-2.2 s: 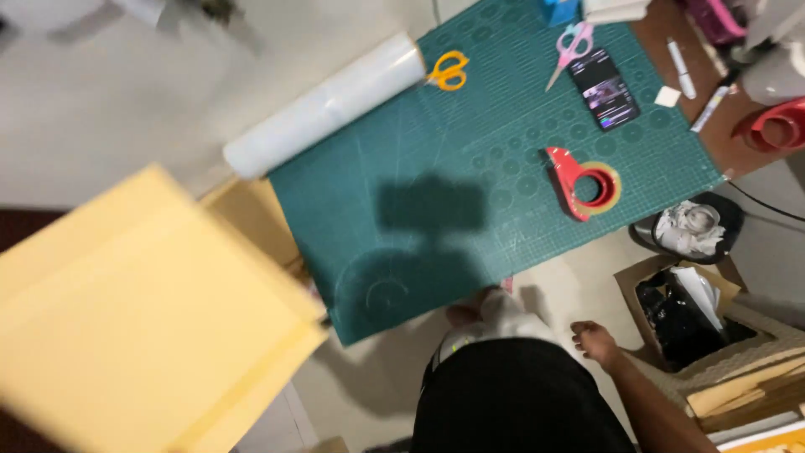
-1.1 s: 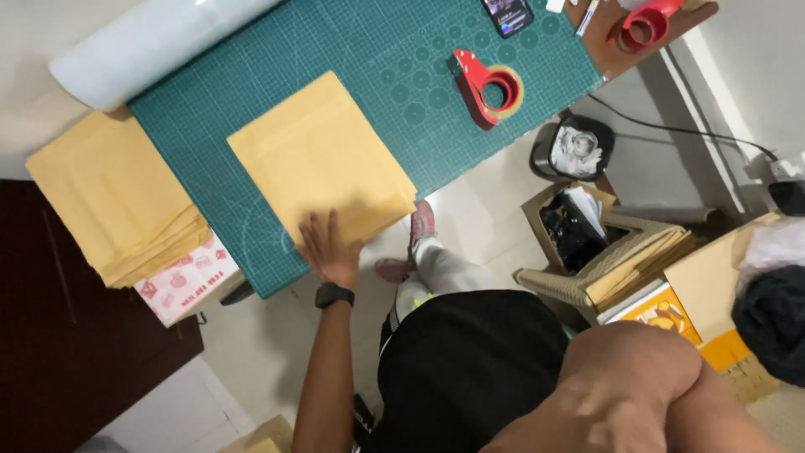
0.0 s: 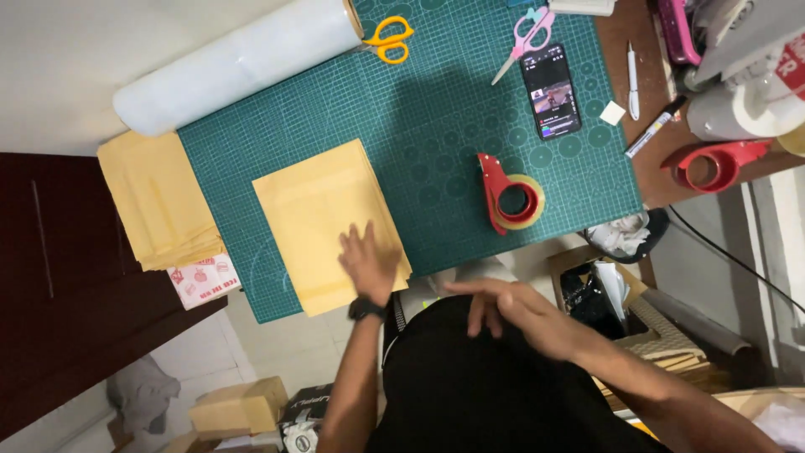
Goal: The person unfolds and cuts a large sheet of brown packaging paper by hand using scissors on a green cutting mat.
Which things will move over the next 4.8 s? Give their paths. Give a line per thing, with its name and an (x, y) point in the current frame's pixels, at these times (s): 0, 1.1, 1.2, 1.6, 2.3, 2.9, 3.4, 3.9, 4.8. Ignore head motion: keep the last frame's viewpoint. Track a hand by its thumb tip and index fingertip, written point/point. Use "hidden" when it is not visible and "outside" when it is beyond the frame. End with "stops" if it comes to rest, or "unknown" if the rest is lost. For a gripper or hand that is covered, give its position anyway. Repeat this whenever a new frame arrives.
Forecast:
large brown packaging paper sheet: (330, 226) (306, 219) (313, 228) (317, 224) (292, 230) (233, 200) (241, 188) (254, 185) (251, 193)
left hand: (396, 248)/(367, 221) (210, 305)/(198, 289) (213, 303)/(203, 291) (232, 291)/(224, 291) (155, 297)/(153, 281) (50, 241)/(70, 214) (337, 243)/(310, 222) (398, 275)/(382, 241) (369, 238)/(360, 232)
right hand: (508, 295)/(449, 287) (408, 229)/(393, 197) (415, 228)/(399, 197) (420, 228)/(410, 200) (485, 201)/(474, 192) (422, 240)/(417, 211) (423, 236)/(418, 212) (425, 228)/(419, 200) (374, 255)/(379, 243)

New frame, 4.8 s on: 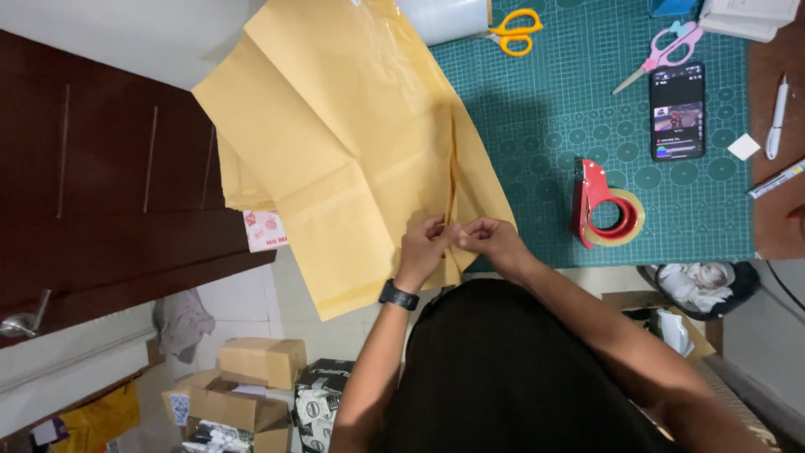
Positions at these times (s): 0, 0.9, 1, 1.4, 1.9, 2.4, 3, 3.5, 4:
large brown packaging paper sheet: (357, 156) (358, 167) (360, 171) (371, 185) (371, 191) (373, 186) (371, 191) (371, 189) (303, 220)
left hand: (460, 223)/(447, 217) (388, 261)/(392, 252) (408, 256)/(411, 249) (397, 255)/(401, 248) (380, 263)/(373, 240) (425, 276)/(424, 248) (394, 278)/(392, 250) (334, 291)/(341, 255) (107, 414)/(117, 355)
right hand: (456, 243)/(462, 233) (484, 227)/(475, 219) (455, 240)/(457, 215) (463, 248)/(452, 219) (468, 251)/(470, 195) (440, 280)/(440, 236) (444, 279)/(441, 234) (477, 244)/(466, 222) (508, 224)/(501, 216)

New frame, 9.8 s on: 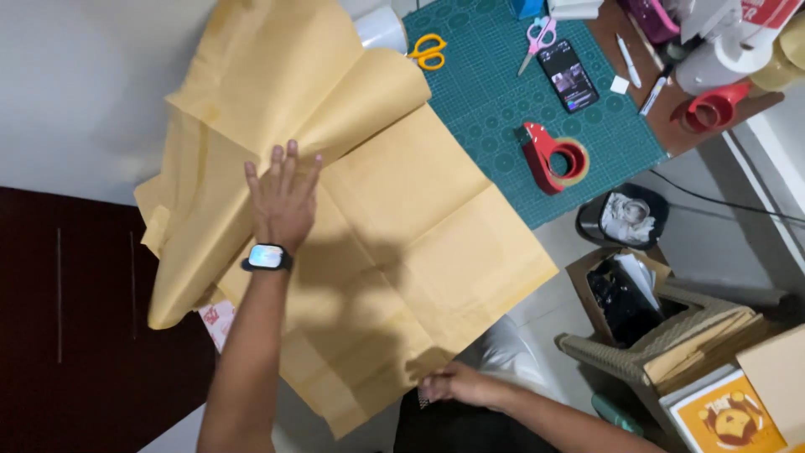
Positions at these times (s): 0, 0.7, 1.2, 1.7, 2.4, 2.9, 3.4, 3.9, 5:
large brown packaging paper sheet: (340, 201) (340, 138) (335, 138) (320, 163) (337, 180) (354, 135) (354, 88) (382, 119) (330, 40)
yellow-handled scissors: (420, 54) (420, 54) (438, 78) (418, 5) (393, 24) outside outside outside (436, 103)
left hand: (309, 190)/(317, 157) (339, 181)/(312, 142) (338, 187)/(299, 153) (339, 184)/(300, 149) (355, 218)/(326, 198) (353, 154)/(332, 142) (240, 88)/(212, 78) (345, 82)/(359, 85) outside
right hand: (426, 388)/(422, 388) (449, 52)/(441, 53) (455, 92)/(448, 75) (431, 28)/(406, 4) (370, 56)/(383, 51) outside/(480, 3) (475, 25)/(491, 31) (488, 15)/(504, 12) (457, 109)/(444, 103)

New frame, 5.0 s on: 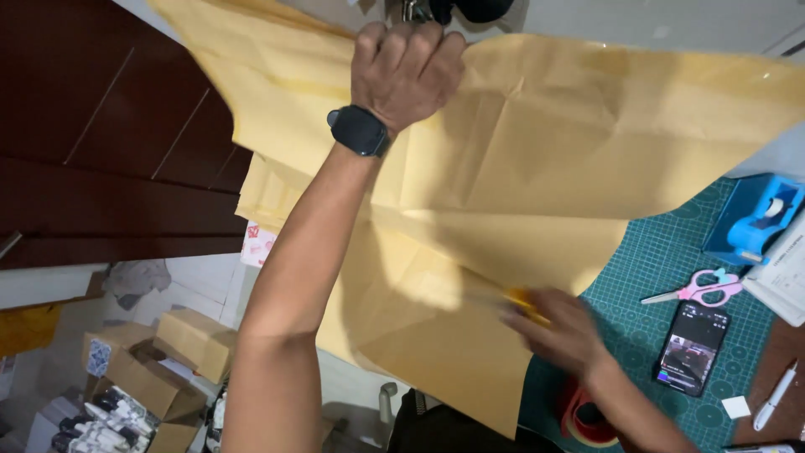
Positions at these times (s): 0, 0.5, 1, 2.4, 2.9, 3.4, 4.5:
large brown packaging paper sheet: (453, 201) (462, 187) (436, 210) (414, 230) (414, 272) (415, 303) (389, 353)
yellow-handled scissors: (513, 299) (453, 158) (543, 386) (500, 407) outside outside outside
left hand: (438, 47)/(451, 39) (442, 140)/(433, 98) (403, 385)/(404, 356) (397, 434)/(391, 416) outside/(403, 448) outside outside
right hand: (530, 314)/(519, 307) (476, 182)/(459, 159) (534, 405)/(546, 375) (478, 410)/(492, 393) (467, 442)/outside (474, 431)/(456, 429) outside

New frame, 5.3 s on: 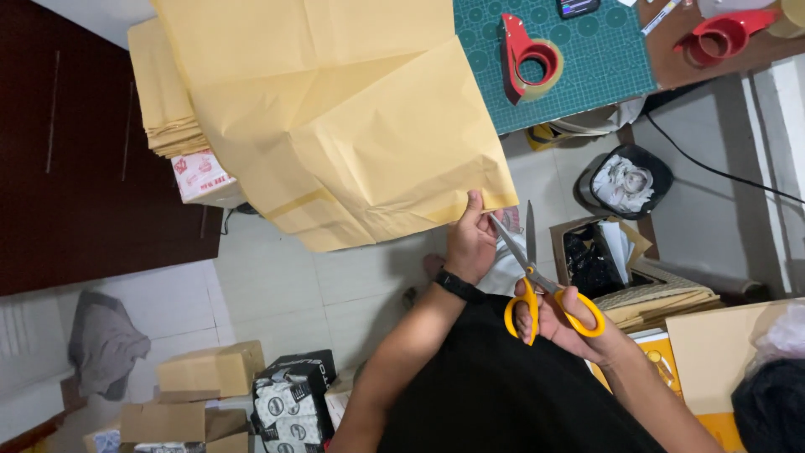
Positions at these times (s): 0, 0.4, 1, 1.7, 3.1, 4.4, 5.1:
large brown packaging paper sheet: (337, 111) (336, 109) (335, 110) (336, 96) (340, 127) (342, 121) (367, 140)
yellow-handled scissors: (538, 282) (544, 273) (538, 275) (527, 285) (525, 247) (520, 240) (531, 234)
left hand: (476, 189)/(479, 190) (472, 191)/(480, 201) (486, 212)/(487, 221) (481, 225)/(480, 229) (492, 247)/(490, 246) (491, 253)/(495, 257) (496, 273)/(498, 274)
right hand: (573, 285)/(511, 292) (582, 272)/(517, 272) (587, 277)/(516, 278) (560, 280)/(508, 280) (545, 237)/(527, 238) (532, 232)/(519, 231) (554, 221)/(527, 240)

